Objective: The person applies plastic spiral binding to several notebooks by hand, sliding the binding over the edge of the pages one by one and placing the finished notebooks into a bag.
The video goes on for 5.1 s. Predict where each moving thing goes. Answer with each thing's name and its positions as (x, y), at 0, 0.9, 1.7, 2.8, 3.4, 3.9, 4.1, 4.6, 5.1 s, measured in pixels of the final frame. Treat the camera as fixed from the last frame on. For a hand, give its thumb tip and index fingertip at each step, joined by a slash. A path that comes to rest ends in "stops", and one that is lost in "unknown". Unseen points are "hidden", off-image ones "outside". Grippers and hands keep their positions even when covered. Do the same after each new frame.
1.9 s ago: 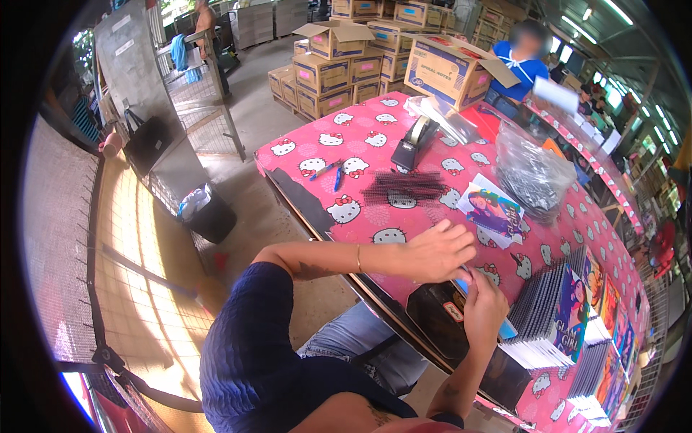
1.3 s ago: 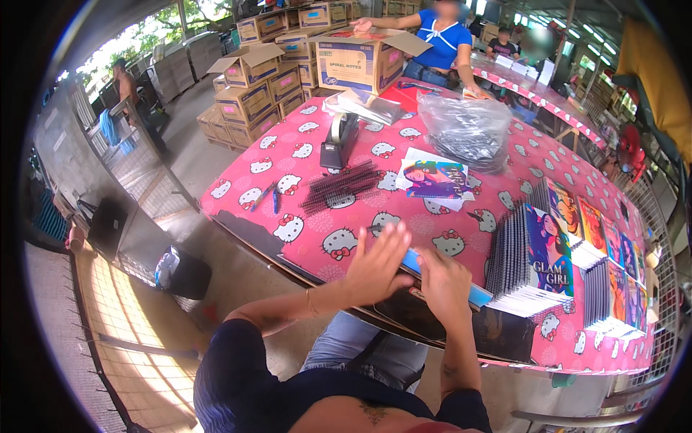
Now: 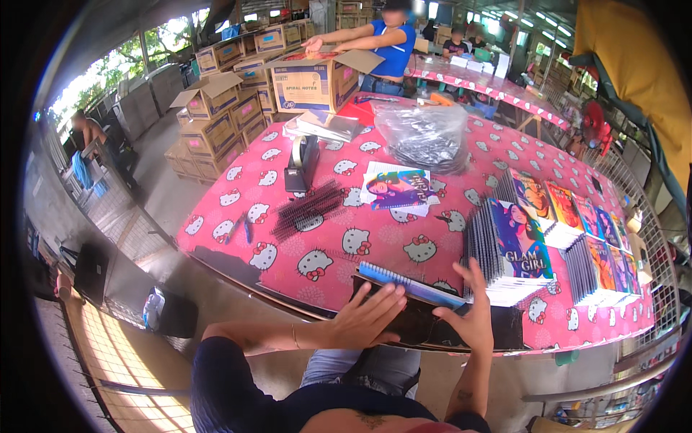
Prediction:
Glam Girl notebook with blue back: (412, 287) (398, 283) (390, 270) (392, 270) (535, 229) (526, 235) stops
black spiral coil: (384, 271) (377, 262) (380, 255) (390, 264) (569, 217) hidden hidden hidden hidden
black purse-like holder: (402, 314) (393, 313) (387, 297) (407, 300) (407, 300) (407, 300) (407, 300) (390, 294) (390, 294)
left hand: (397, 330)/(400, 292) (410, 318)/(411, 266) (415, 317)/(425, 268) (404, 281)/(419, 269) (551, 202)/(557, 178) (411, 208)/(419, 189) (390, 207)/(397, 190) (393, 199)/(394, 189) (392, 194)/(393, 187)
right hand: (429, 302)/(455, 262) (419, 300)/(418, 290) (414, 299)/(411, 283) (434, 288)/(443, 283) (561, 266)/(582, 253) (492, 264)/(504, 245) (462, 278)/(476, 254) (407, 309)/(410, 287) (404, 309)/(407, 288)

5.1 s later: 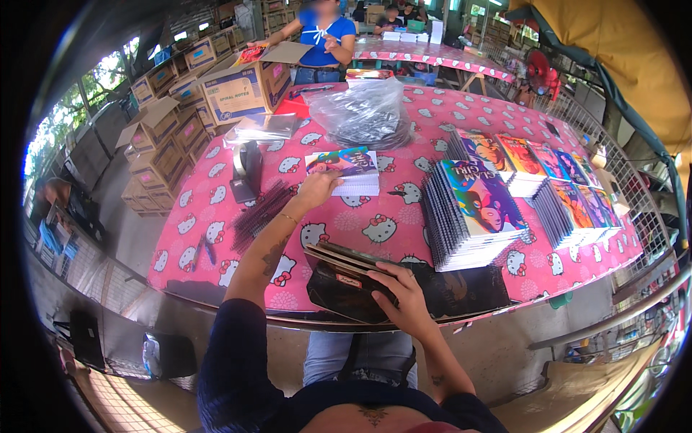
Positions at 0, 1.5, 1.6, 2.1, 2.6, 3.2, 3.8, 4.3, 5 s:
Glam Girl notebook with blue back: (346, 180) (393, 223) (400, 218) (423, 223) (380, 266) (376, 267) stops
loose Glam Girl cover sheet: (341, 163) (352, 157) (280, 91) (330, 174) stops
black spiral coil: hidden hidden hidden hidden hidden (264, 218) (287, 260) (288, 272) (290, 267)
black purse-like holder: (355, 283) (355, 283) (355, 283) (355, 283) (361, 295) (370, 294) stops
left hand: (340, 181)/(341, 173) (277, 166)/(278, 167) (255, 145)/(254, 142) (362, 201)/(373, 174) (349, 254)/(352, 214) (289, 219)/(286, 209) (303, 244)/(305, 235) (316, 265)/(311, 257) (313, 259)/(308, 255)
right hand: (376, 294)/(372, 273) (411, 236)/(418, 225) (422, 246)/(428, 239) (448, 265)/(458, 255) (391, 287)/(405, 264) (397, 280)/(411, 257) (349, 274)/(349, 252) (330, 263)/(336, 255) (329, 262)/(336, 257)

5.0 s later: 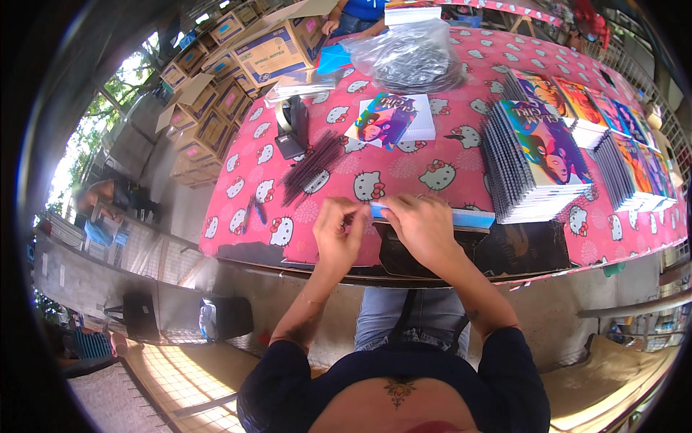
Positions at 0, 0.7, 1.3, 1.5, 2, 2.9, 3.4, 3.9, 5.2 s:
Glam Girl notebook with blue back: (432, 215) (432, 217) (433, 216) (435, 218) (433, 216) (434, 222) (439, 224) (440, 226) (411, 217)
black spiral coil: (342, 222) (341, 226) (338, 217) (342, 219) (341, 212) (347, 221) (373, 208) (390, 213) (394, 204)
black purse-like holder: (429, 249) (429, 249) (429, 249) (429, 249) (429, 249) (429, 249) (429, 249) (429, 249) (411, 249)
left hand: (366, 212)/(361, 207) (366, 217)/(365, 204) (365, 212)/(364, 201) (368, 217)/(369, 203) (371, 219)/(373, 199) (407, 253)/(375, 209) (419, 244)/(393, 197) (427, 250)/(414, 198) (452, 268)/(448, 215)
right hand: (384, 214)/(391, 208) (384, 215)/(385, 206) (385, 218)/(387, 210) (384, 219)/(385, 210) (387, 214)/(385, 205) (396, 222)/(389, 205) (431, 226)/(425, 209) (444, 226)/(440, 212) (447, 235)/(441, 219)

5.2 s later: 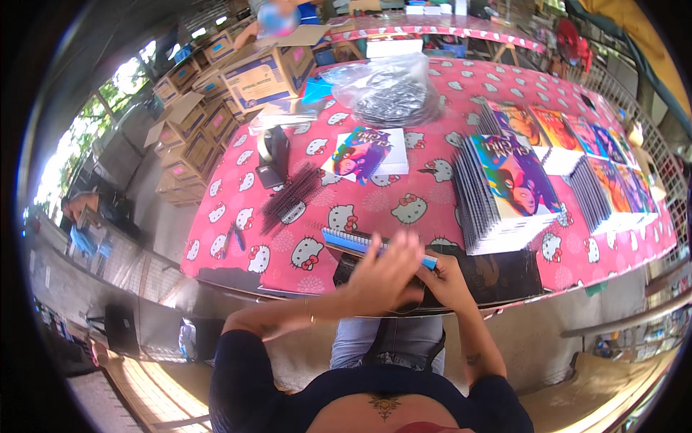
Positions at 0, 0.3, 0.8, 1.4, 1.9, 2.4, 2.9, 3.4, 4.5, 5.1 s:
Glam Girl notebook with blue back: (378, 250) (375, 244) (373, 247) (375, 246) (521, 175) (514, 172) stops
Glam Girl notebook with blue back: (383, 154) (383, 154) (383, 154) (383, 154) (383, 154) (383, 154) (383, 154) (374, 158) (422, 226) (379, 241)
black spiral coil: (362, 238) (365, 233) (374, 239) (377, 239) (493, 175) (483, 176) stops
left hand: (419, 298)/(414, 249) (428, 284)/(422, 232) (416, 258)/(416, 247) (402, 257)/(412, 243) (483, 189)/(506, 185) (404, 170)/(416, 151) (372, 168)/(372, 152) (371, 166)/(370, 162) (393, 204)/(400, 198) (351, 236)/(331, 198)
right hand: (414, 267)/(409, 252) (414, 269)/(408, 255) (433, 259)/(428, 246) (426, 249)/(433, 243) (541, 217)/(553, 193) (585, 240)/(596, 223) (530, 258)/(529, 250) (480, 268)/(477, 261) (440, 251)/(446, 235) (407, 260)/(438, 223)

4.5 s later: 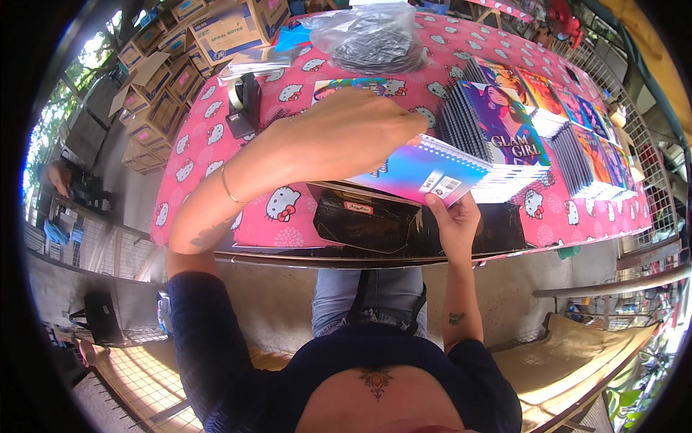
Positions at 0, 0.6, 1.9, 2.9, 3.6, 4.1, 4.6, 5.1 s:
Glam Girl notebook with blue back: (416, 168) (364, 186) (382, 189) stops
black spiral coil: hidden hidden (294, 208) (294, 190) (289, 188) (292, 199) (288, 182) (330, 178)
black purse-like holder: (365, 220) (363, 220) (382, 228) stops
left hand: (388, 141)/(394, 136) (334, 179)/(312, 139) (314, 190)/(313, 179) (321, 183)/(318, 173) (329, 187)/(329, 168) (361, 217)/(331, 171) (371, 219)/(351, 172) (382, 227)/(368, 178)
right hand: (429, 197)/(435, 181) (393, 206)/(425, 168) (338, 185)/(339, 177) (337, 187)/(341, 180) (355, 185)/(353, 180) (356, 187)/(352, 176) (384, 193)/(377, 179) (385, 196)/(378, 173)

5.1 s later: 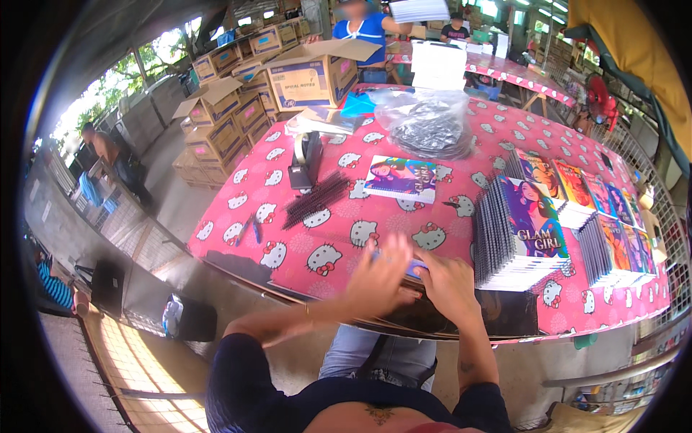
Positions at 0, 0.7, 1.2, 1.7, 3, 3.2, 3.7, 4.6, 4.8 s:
Glam Girl notebook with blue back: (416, 267) (416, 269) (407, 270) (404, 270) (397, 259) (395, 260) (396, 261) (552, 214) (543, 227)
black spiral coil: (373, 247) (388, 253) (378, 254) (364, 250) (390, 249) (390, 251) (394, 255) (578, 199) hidden
black purse-like holder: (409, 303) (407, 302) (398, 302) (397, 300) (393, 288) (392, 288) (400, 289) stops
left hand: (409, 299)/(406, 253) (422, 312)/(420, 263) (426, 290)/(419, 246) (414, 284)/(409, 250) (430, 317)/(430, 268) (424, 318)/(426, 273) (426, 279)/(428, 267) (555, 191)/(556, 166) (539, 189)/(539, 164)
right hand: (418, 271)/(416, 251) (435, 279)/(442, 272) (423, 280)/(430, 274) (423, 279)/(424, 270) (421, 287)/(417, 271) (420, 286)/(417, 270) (440, 278)/(444, 274) (589, 249)/(609, 241) (501, 242)/(525, 217)

